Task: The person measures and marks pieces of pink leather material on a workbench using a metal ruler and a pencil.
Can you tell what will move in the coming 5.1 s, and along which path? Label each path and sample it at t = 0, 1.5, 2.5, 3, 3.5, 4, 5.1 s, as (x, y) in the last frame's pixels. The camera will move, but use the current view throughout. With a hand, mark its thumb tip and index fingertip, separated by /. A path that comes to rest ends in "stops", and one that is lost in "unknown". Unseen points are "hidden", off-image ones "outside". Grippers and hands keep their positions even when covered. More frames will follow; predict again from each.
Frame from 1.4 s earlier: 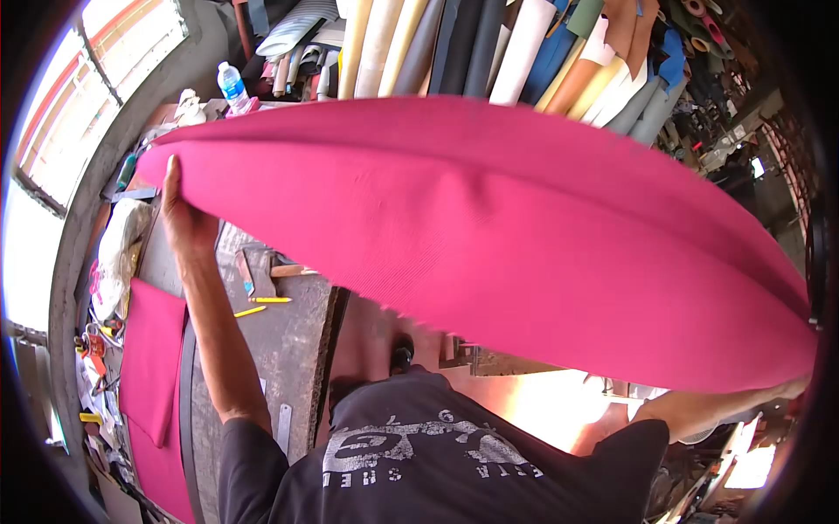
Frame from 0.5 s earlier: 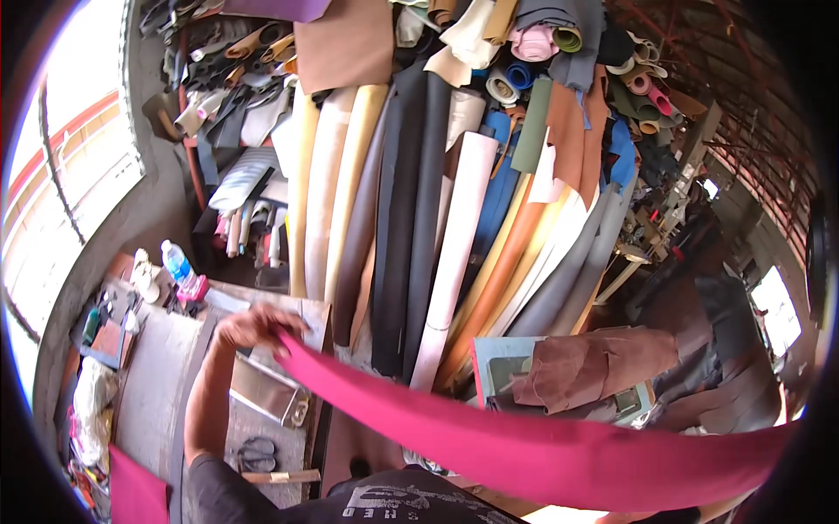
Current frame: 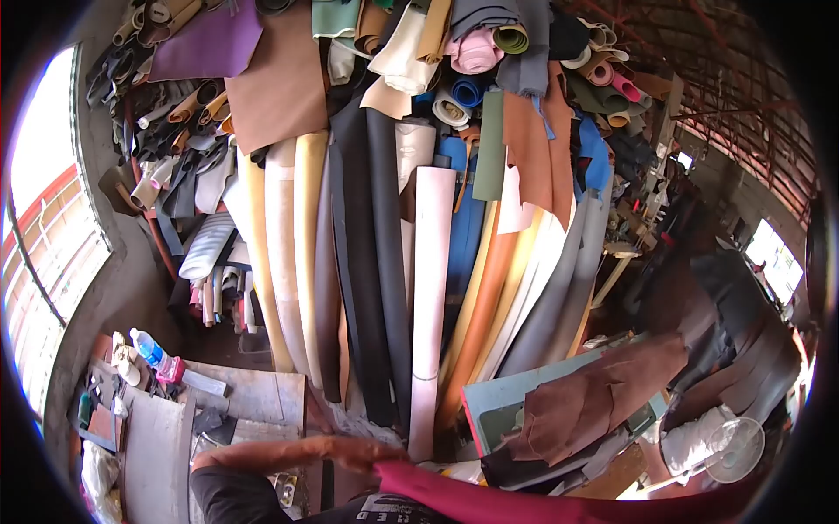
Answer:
large pink material sheet: (551, 507) (423, 7) (437, 6) (449, 24) hidden hidden hidden
left hand: (378, 473)/(409, 455) (426, 3)/(421, 3) outside (452, 100)/(456, 93) (478, 462)/(485, 476) outside unknown
right hand: (691, 368)/(695, 353) outside (508, 243)/(519, 216) (569, 381)/(588, 351) outside outside unknown

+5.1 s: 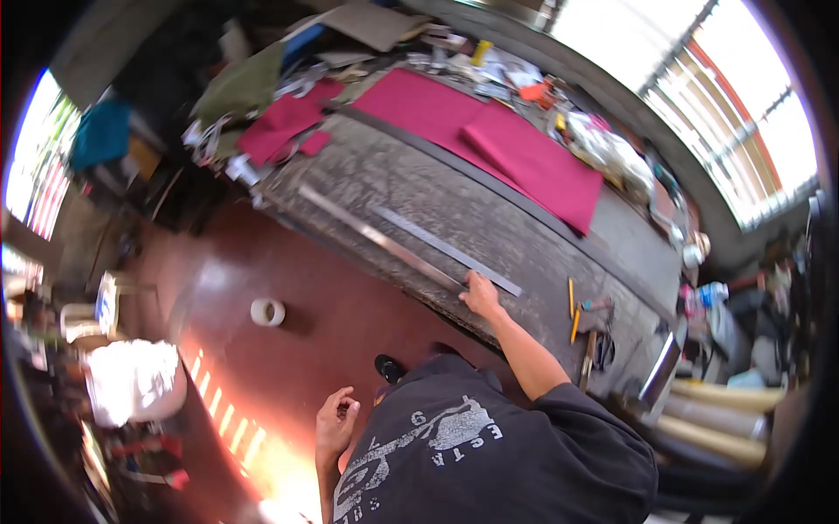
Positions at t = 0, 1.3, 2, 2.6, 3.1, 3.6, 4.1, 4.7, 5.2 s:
long pink material strip: (485, 138) (485, 138) (485, 138) (485, 138) (485, 138) (485, 138) (524, 145) (504, 124) (484, 134)
long metal ruler: (380, 238) (610, 251) (626, 308) (631, 360) (618, 374) stops
shorter metal ruler: (446, 250) (446, 250) (435, 265) (406, 252) (341, 191) stops
left hand: (358, 404)/(352, 390) (511, 238)/(516, 220) (423, 231)/(433, 222) (396, 207)/(395, 207) (366, 158)/(360, 144) (436, 162)/(416, 141) (443, 142)/(428, 124) (411, 84)/(413, 92) (409, 97)/(402, 102)
right hand: (461, 293)/(467, 281) (580, 307)/(585, 310) (601, 336)/(605, 343) (609, 363)/(613, 373) (596, 270)/(610, 273) (591, 256)/(613, 269) (595, 233)/(615, 246) (583, 197)/(588, 199) (584, 210)/(586, 210)

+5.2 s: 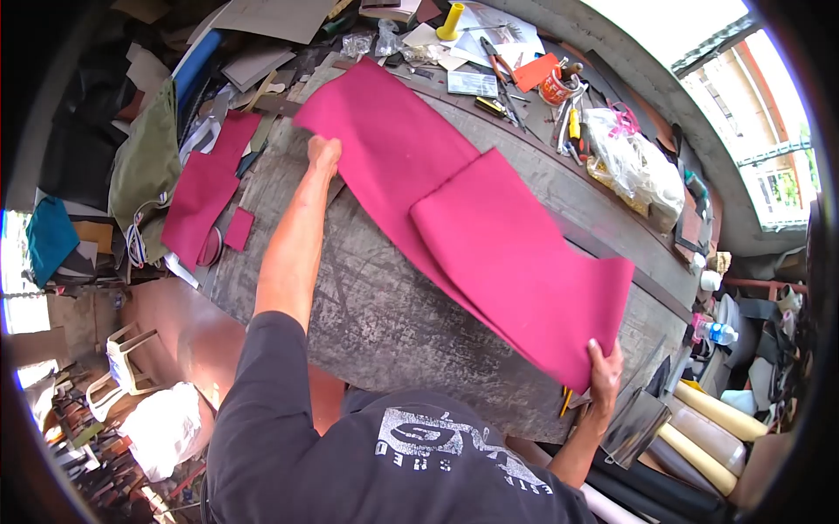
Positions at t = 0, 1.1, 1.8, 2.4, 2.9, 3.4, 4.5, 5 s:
long pink material strip: (459, 229) (431, 306) (437, 302) (435, 297) (438, 308) (434, 306) (400, 285) (421, 271)
left hand: (343, 132)/(336, 136) (303, 303)/(308, 285) (333, 329)/(338, 313) (342, 323)/(344, 301) (349, 310)/(346, 297) (319, 312)/(321, 296) (161, 246)/(165, 208) (368, 299)/(379, 274)
right hand: (594, 341)/(598, 330) (394, 351)/(398, 328) (448, 337)/(450, 332) (444, 329)/(462, 317) (437, 344)/(435, 351) (486, 369)/(480, 366) (603, 425)/(621, 413) (540, 385)/(549, 379)

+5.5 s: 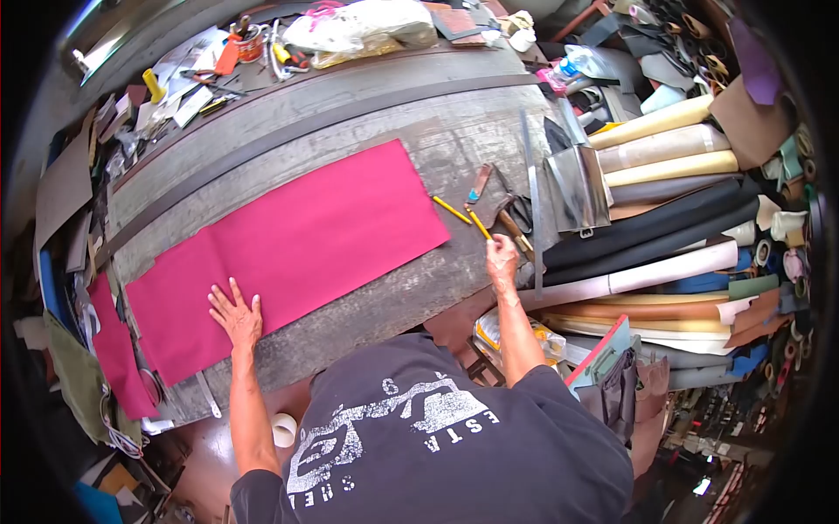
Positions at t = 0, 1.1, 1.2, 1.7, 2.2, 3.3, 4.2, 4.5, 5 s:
small pink rectangular piece: (122, 367) (122, 367) (122, 367) (124, 376) (123, 370) (367, 251) (381, 212) stops
yellow pencil: (451, 210) (469, 209) (469, 208) (474, 220) stops
left hand: (255, 298)/(228, 279) (307, 426)/(294, 422) (280, 427)/(270, 424) (144, 395)/(140, 395) (118, 373)/(120, 375) (344, 222)/(329, 209) (348, 205)/(341, 212) stops
right hand: (489, 240)/(496, 234) (473, 217)/(475, 208) (473, 216)/(474, 204) (416, 303)/(421, 287) (404, 311)/(412, 296) (383, 254)/(377, 254) (408, 184)/(414, 182) (407, 184)/(414, 183) (427, 215)/(431, 209)

